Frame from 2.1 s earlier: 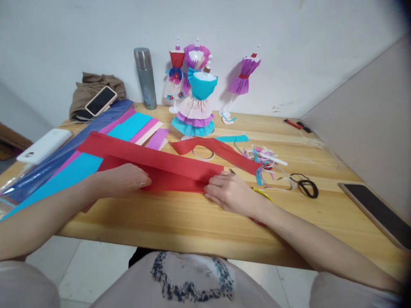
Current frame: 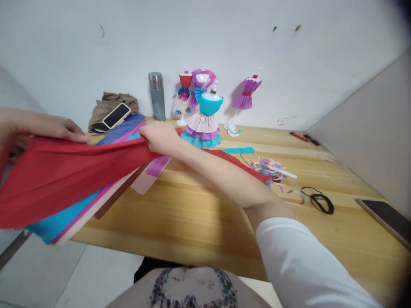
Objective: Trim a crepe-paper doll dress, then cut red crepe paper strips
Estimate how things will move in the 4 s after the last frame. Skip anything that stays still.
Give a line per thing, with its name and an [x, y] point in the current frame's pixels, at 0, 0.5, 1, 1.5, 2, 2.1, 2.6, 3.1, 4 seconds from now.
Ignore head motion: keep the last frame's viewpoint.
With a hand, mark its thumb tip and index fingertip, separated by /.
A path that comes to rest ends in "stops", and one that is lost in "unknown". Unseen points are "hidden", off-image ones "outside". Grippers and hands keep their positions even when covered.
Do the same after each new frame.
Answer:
large red crepe paper sheet: [77, 173] [94, 177] [106, 182] stops
red crepe paper strip: [228, 158] [228, 158] [231, 155] [234, 151] [223, 157] [229, 167] [245, 195] [234, 196] [219, 177]
left hand: [104, 146]/[88, 152] [108, 157]/[102, 156] [172, 155]/[170, 159] [185, 153]/[177, 153] [188, 133]/[180, 137] [208, 138]/[200, 145] [235, 172]/[223, 173] unknown
right hand: [151, 134]/[144, 136] [152, 152]/[146, 150] unknown

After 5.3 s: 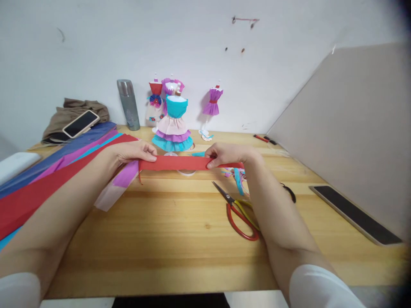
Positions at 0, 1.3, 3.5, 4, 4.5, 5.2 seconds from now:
red crepe paper strip: [184, 163] [167, 166] [222, 135] [319, 190] [268, 166] [231, 172]
thin white tape roll: [187, 172] [187, 172] [187, 172] [185, 167] [194, 166] [175, 152]
left hand: [159, 163]/[152, 161] [173, 126]/[177, 130] [148, 152]/[132, 153] [185, 173]/[186, 173] [186, 173]/[184, 174] [168, 152]/[167, 160]

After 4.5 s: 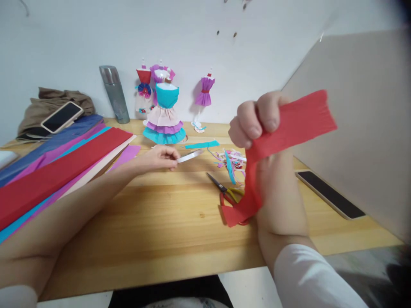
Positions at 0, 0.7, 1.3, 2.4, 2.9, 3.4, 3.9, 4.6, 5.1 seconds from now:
red crepe paper strip: [260, 154] [225, 162] [221, 165] [225, 167] [218, 158] [218, 159] [215, 159] [227, 151] [218, 160]
thin white tape roll: [187, 157] [165, 142] [168, 140] [173, 140] [174, 129] [172, 132] [169, 133] hidden hidden
left hand: [180, 166]/[178, 166] [160, 144]/[160, 153] [159, 141]/[166, 141] [160, 131]/[161, 137] [162, 130]/[161, 138] [165, 128]/[167, 136] [173, 138]/[164, 142] [134, 132]/[124, 139] [139, 139]/[133, 147]
right hand: [273, 113]/[266, 124] [210, 138]/[203, 144] [201, 127]/[193, 134] [201, 129]/[193, 136] [200, 120]/[196, 125] [200, 125]/[196, 131] [201, 122]/[196, 126] [226, 123]/[219, 121] [220, 148]/[214, 143]

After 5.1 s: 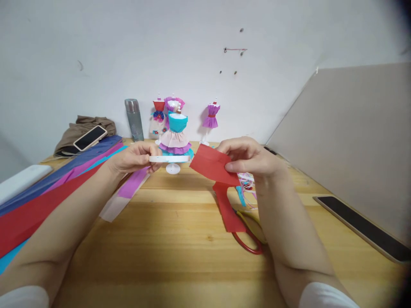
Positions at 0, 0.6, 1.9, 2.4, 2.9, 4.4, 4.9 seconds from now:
red crepe paper strip: [222, 180] [215, 193] [200, 183] [211, 196] [223, 209] [199, 186] [204, 188]
thin white tape roll: [169, 159] [182, 160] [180, 149] [178, 148] [181, 160] hidden [180, 150]
left hand: [155, 160]/[149, 165] [178, 162]/[167, 164] [179, 153]/[172, 161] [178, 153]/[169, 161] [177, 161]/[173, 168] [180, 153]/[178, 159] [177, 152]/[174, 162]
right hand: [223, 169]/[218, 165] [205, 186]/[197, 190] [226, 178]/[228, 167] unknown

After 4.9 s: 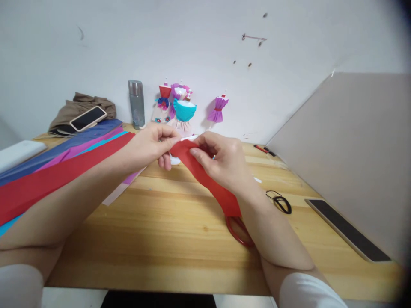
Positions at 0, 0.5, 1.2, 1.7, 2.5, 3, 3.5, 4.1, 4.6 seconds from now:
red crepe paper strip: [209, 180] [214, 179] [215, 183] [214, 185] stops
left hand: [183, 141]/[179, 151] [182, 150]/[183, 157] [181, 151]/[185, 157] [179, 148]/[183, 154] [183, 153]/[184, 161] [180, 156]/[181, 161] [181, 153]/[180, 159] [176, 149]/[177, 157] [178, 153]/[183, 156]
right hand: [192, 151]/[196, 157] [186, 160]/[197, 165] [188, 155]/[198, 163] [188, 160]/[195, 166] [190, 160]/[200, 167] [189, 155]/[196, 162] [187, 155]/[193, 162] [193, 153]/[195, 158] [187, 154]/[190, 160]

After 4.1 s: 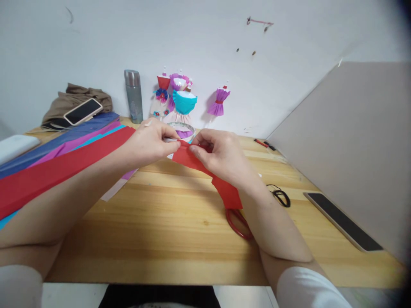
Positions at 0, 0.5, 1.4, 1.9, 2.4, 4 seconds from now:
red crepe paper strip: [215, 178] [216, 181] [217, 176] [209, 200] [204, 202] [201, 224]
thin white tape roll: [180, 132] [183, 134] [182, 130] [182, 130] [179, 123] [185, 129]
left hand: [176, 143]/[177, 151] [178, 147]/[183, 151] [181, 140]/[182, 148] [181, 133]/[177, 142] [178, 127]/[176, 138] [185, 136]/[180, 137]
right hand: [193, 147]/[195, 153] [187, 148]/[190, 154] [192, 145]/[200, 152] [175, 172]/[182, 183] [175, 184]/[180, 192] [251, 152]/[246, 151]

